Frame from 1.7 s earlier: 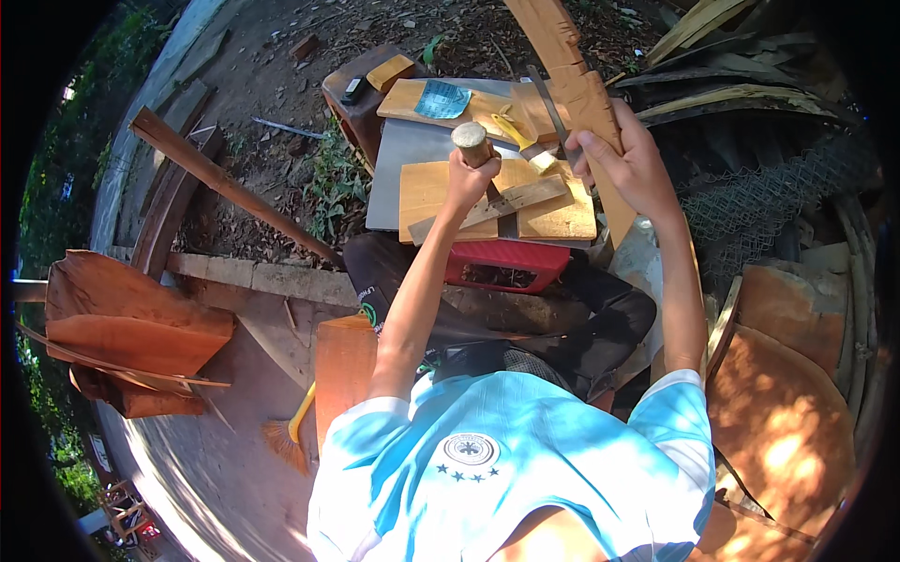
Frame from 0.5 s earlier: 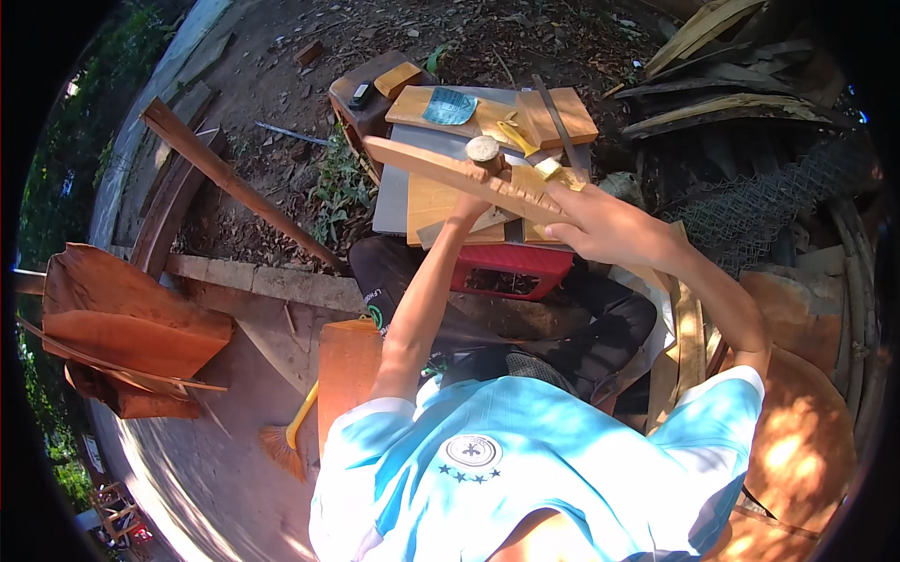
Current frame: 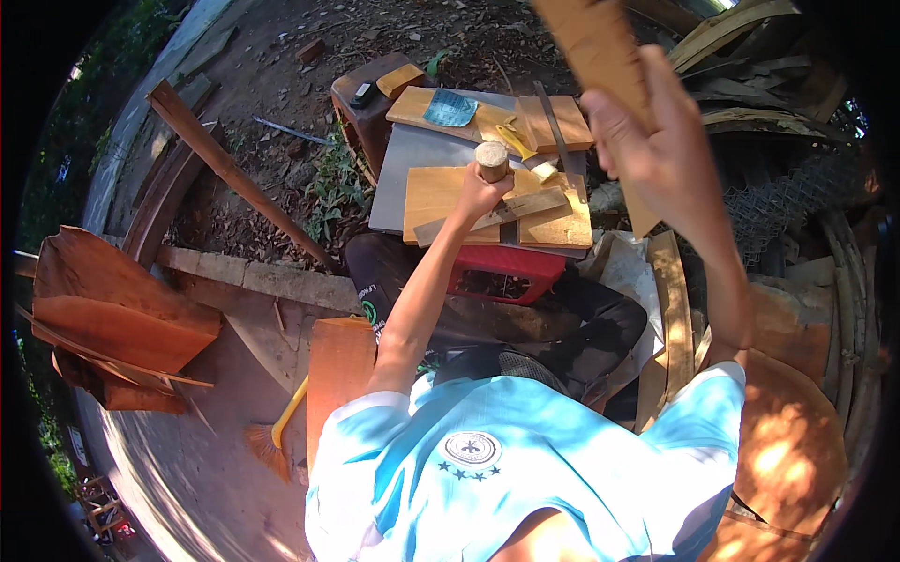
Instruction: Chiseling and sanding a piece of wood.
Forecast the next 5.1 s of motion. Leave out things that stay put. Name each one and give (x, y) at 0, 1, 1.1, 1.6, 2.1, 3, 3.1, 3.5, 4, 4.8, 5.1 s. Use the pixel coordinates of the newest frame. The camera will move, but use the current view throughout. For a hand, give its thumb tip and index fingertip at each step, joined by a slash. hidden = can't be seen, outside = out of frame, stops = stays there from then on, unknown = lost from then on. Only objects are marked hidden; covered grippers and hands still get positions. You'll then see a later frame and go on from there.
long pointed notched wooden strip: (607, 70) (560, 139) (549, 139) (519, 167) (521, 167) (517, 165) (518, 165) (519, 164) (579, 142) (649, 218) (760, 211)
wooden-handled chisel: (495, 174) (490, 170) (485, 167) (469, 157) (452, 156) (486, 151) (497, 151) (507, 154) (536, 169) (558, 168) (565, 184)
left hand: (512, 177)/(508, 173) (506, 176)/(498, 166) (503, 173)/(496, 160) (482, 156)/(475, 148) (456, 139)/(451, 144) (497, 141)/(492, 132) (513, 148)/(503, 138) (527, 163)/(518, 154) (552, 184)/(548, 173) (581, 180)/(580, 163) (593, 186)/(588, 176)
right hand: (581, 120)/(593, 98) (560, 176)/(568, 169) (550, 173)/(556, 165) (515, 196)/(531, 196) (516, 195)/(531, 198) (515, 192)/(530, 188) (514, 192)/(529, 188) (518, 191)/(531, 189) (577, 182)/(575, 175) (661, 238)/(662, 235) (746, 220)/(744, 220)

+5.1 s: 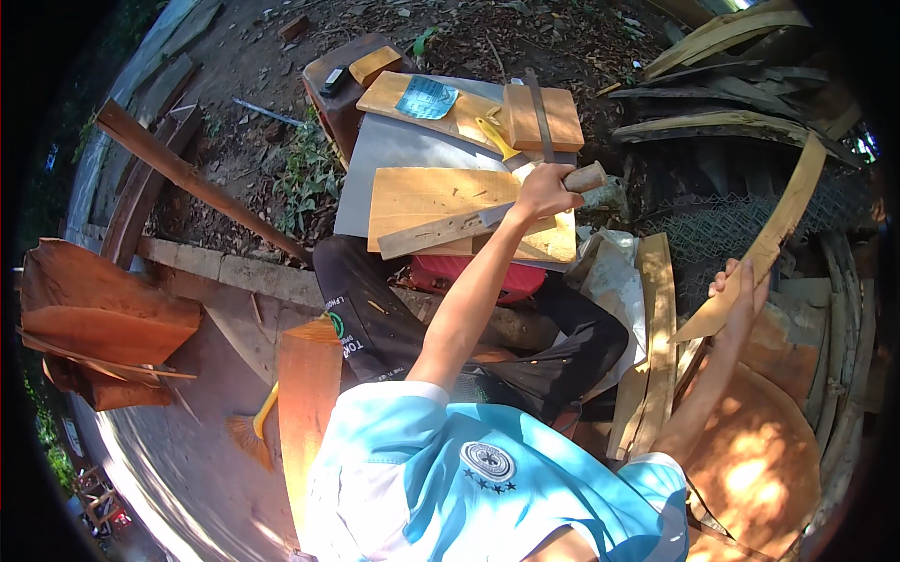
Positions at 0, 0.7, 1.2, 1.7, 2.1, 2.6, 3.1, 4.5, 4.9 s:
long pointed notched wooden strip: (765, 250) (772, 248) (682, 204) (702, 231) (716, 201) (713, 200) (644, 221) (736, 226) (734, 227)
wooden-handled chisel: (546, 194) (548, 186) (544, 179) (542, 185) (537, 169) (538, 175) (532, 180) (525, 186) (530, 189)
left hand: (578, 198)/(573, 185) (580, 188)/(577, 174) (573, 177)/(572, 164) (571, 184)/(569, 174) (564, 171)/(560, 161) (569, 180)/(564, 167) (557, 180)/(555, 163) (554, 189)/(552, 174) (558, 190)/(553, 179)
right hand: (748, 259)/(746, 257) (760, 242)/(762, 240) (663, 249)/(672, 249) (693, 251)/(694, 248) (708, 222)/(705, 223) (697, 196)/(695, 200) (650, 246)/(650, 248) (700, 231)/(710, 238) (709, 212)/(710, 222)

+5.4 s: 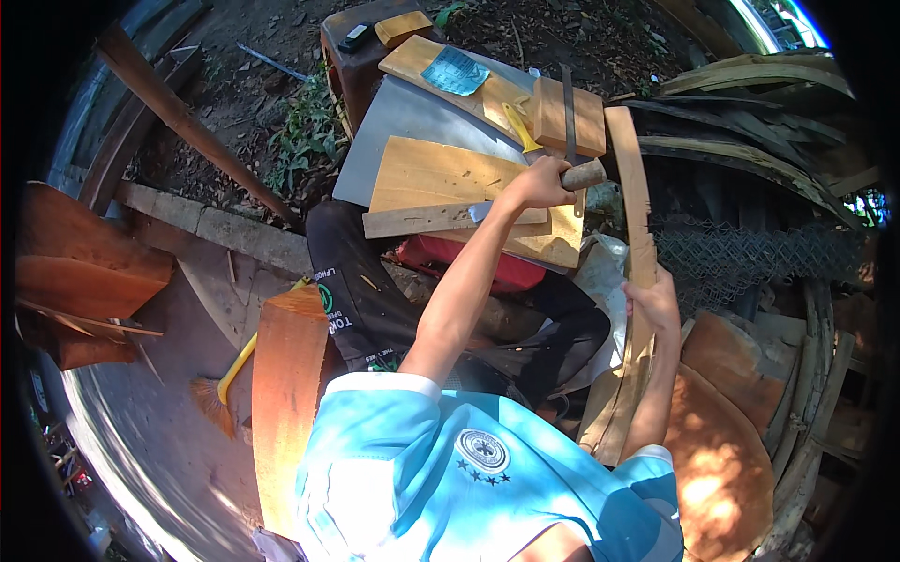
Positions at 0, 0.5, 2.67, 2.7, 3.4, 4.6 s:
long pointed notched wooden strip: (641, 242) (571, 180) (573, 198) (567, 196) (574, 185) (581, 190)
wooden-handled chisel: (541, 190) (516, 152) (445, 176) (444, 177) (449, 171) (475, 144)
blue sandpaper sheet: (454, 72) (454, 72) (454, 72) (454, 72) (454, 72) (470, 87)
left hand: (571, 198)/(569, 183) (542, 155)/(534, 153) (462, 206)/(465, 197) (462, 207)/(465, 198) (471, 201)/(472, 181) (455, 105)/(461, 102)
right hand: (632, 278)/(638, 276) (533, 209)/(542, 200) (557, 223)/(574, 218) (554, 221)/(573, 215) (558, 212)/(579, 195) (564, 220)/(586, 207)

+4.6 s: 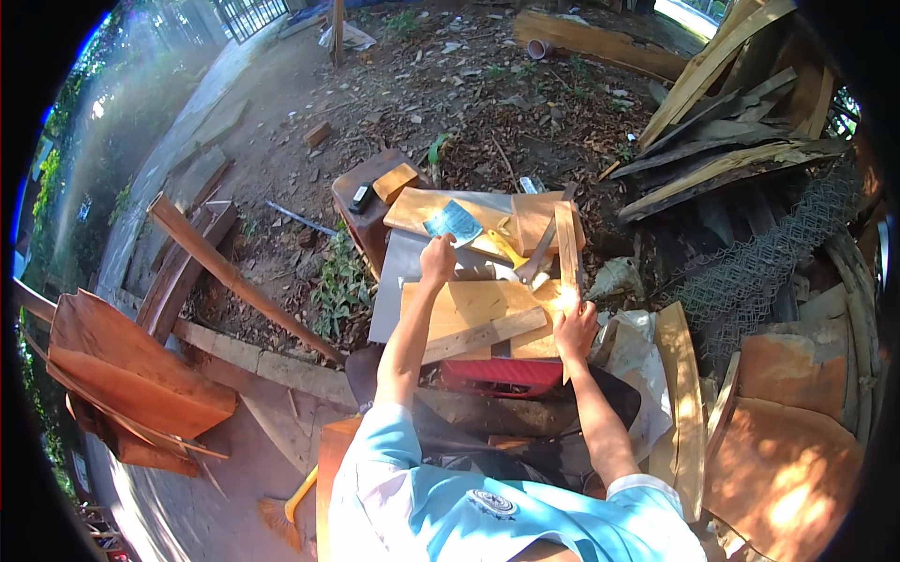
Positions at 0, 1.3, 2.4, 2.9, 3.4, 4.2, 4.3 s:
blue sandpaper sheet: (454, 225) (490, 324) (489, 316) (474, 316) (487, 304) (490, 323) (492, 295)
short grey-brown wooden slat: (481, 334) (450, 349) (456, 319) (441, 325) (457, 321) (446, 312) (465, 321)
left hand: (446, 244)/(450, 240) (416, 342)/(405, 350) (406, 289)/(399, 305) (404, 299)/(394, 317) (436, 298)/(429, 273) (404, 250)/(408, 274) (442, 243)/(441, 261)
right hand: (563, 313)/(577, 295) (502, 340)/(479, 316) (481, 325)/(470, 303) (471, 333)/(452, 303) (478, 310)/(465, 279) (488, 329)/(480, 294) (491, 314)/(484, 288)

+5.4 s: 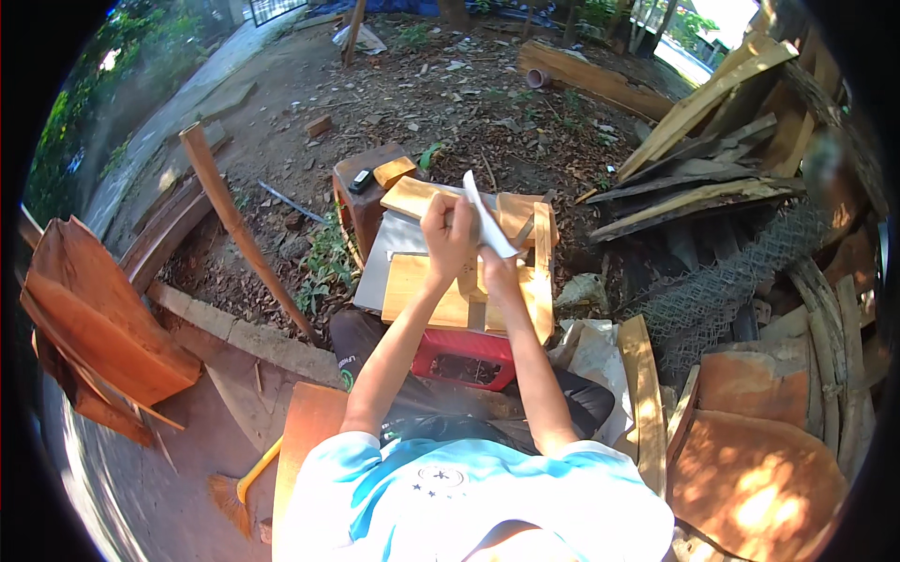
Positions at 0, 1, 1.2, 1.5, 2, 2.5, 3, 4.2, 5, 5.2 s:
blue sandpaper sheet: (487, 218) (453, 213) (487, 243) (516, 282) (501, 308) (492, 314) (499, 219) (485, 287) (481, 278) (480, 257)
left hand: (460, 199)/(457, 215) (445, 203)/(446, 213) (434, 208)/(436, 217) (463, 210)/(463, 218) (434, 197)/(440, 207) (463, 204)/(468, 212) (478, 201)/(477, 214) (465, 214)/(470, 220) (452, 201)/(450, 214) (452, 206)/(451, 217)
right hand: (478, 244)/(474, 210) (461, 245)/(452, 200) (478, 289)/(469, 263) (485, 279)/(492, 256) (476, 330)/(476, 329) (470, 352)/(480, 307) (489, 247)/(492, 206) (469, 288)/(473, 263) (471, 279)/(476, 248) (467, 267)/(470, 228)

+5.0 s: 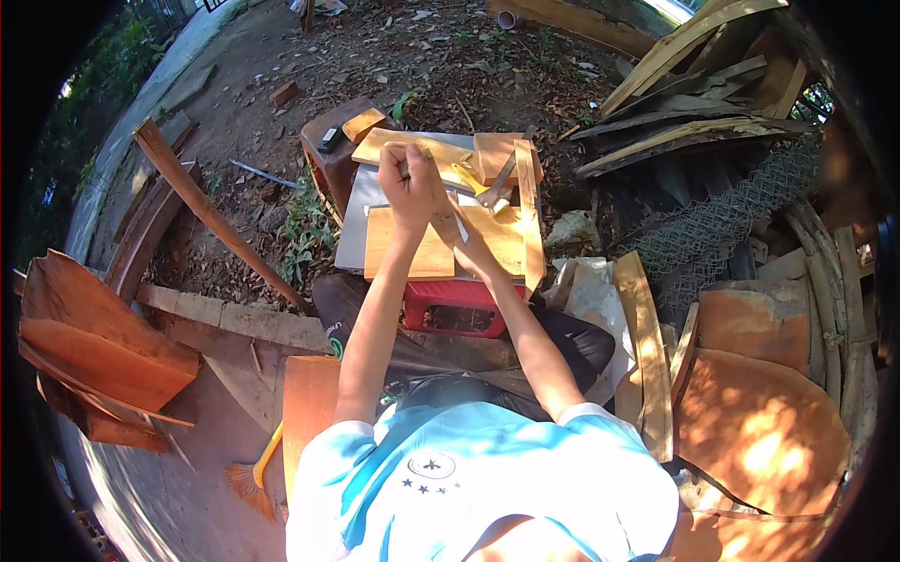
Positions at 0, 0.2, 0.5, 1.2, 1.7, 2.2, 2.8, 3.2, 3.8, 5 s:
blue sandpaper sheet: (460, 225) (455, 203) (466, 244) (461, 188) (445, 176) (432, 177) (433, 198) (447, 198) (463, 233) (462, 228)
short grey-brown wooden slat: (443, 219) (438, 215) (452, 214) (450, 204) (434, 191) (427, 207) (422, 196) (436, 196) (445, 211) (445, 211)
left hand: (415, 148)/(415, 162) (415, 153)/(415, 165) (426, 160)/(427, 173) (438, 148)/(436, 160) (417, 151)/(419, 163) (386, 151)/(398, 164) (396, 153)/(403, 145) (417, 160)/(420, 148) (432, 155)/(432, 141) (427, 156)/(430, 143)
right hand: (449, 228)/(450, 194) (443, 215)/(441, 174) (456, 247)/(456, 221) (447, 213)/(451, 167) (439, 200)/(441, 145) (423, 200)/(415, 164) (434, 228)/(425, 177) (447, 227)/(437, 191) (454, 240)/(450, 204) (453, 240)/(444, 220)

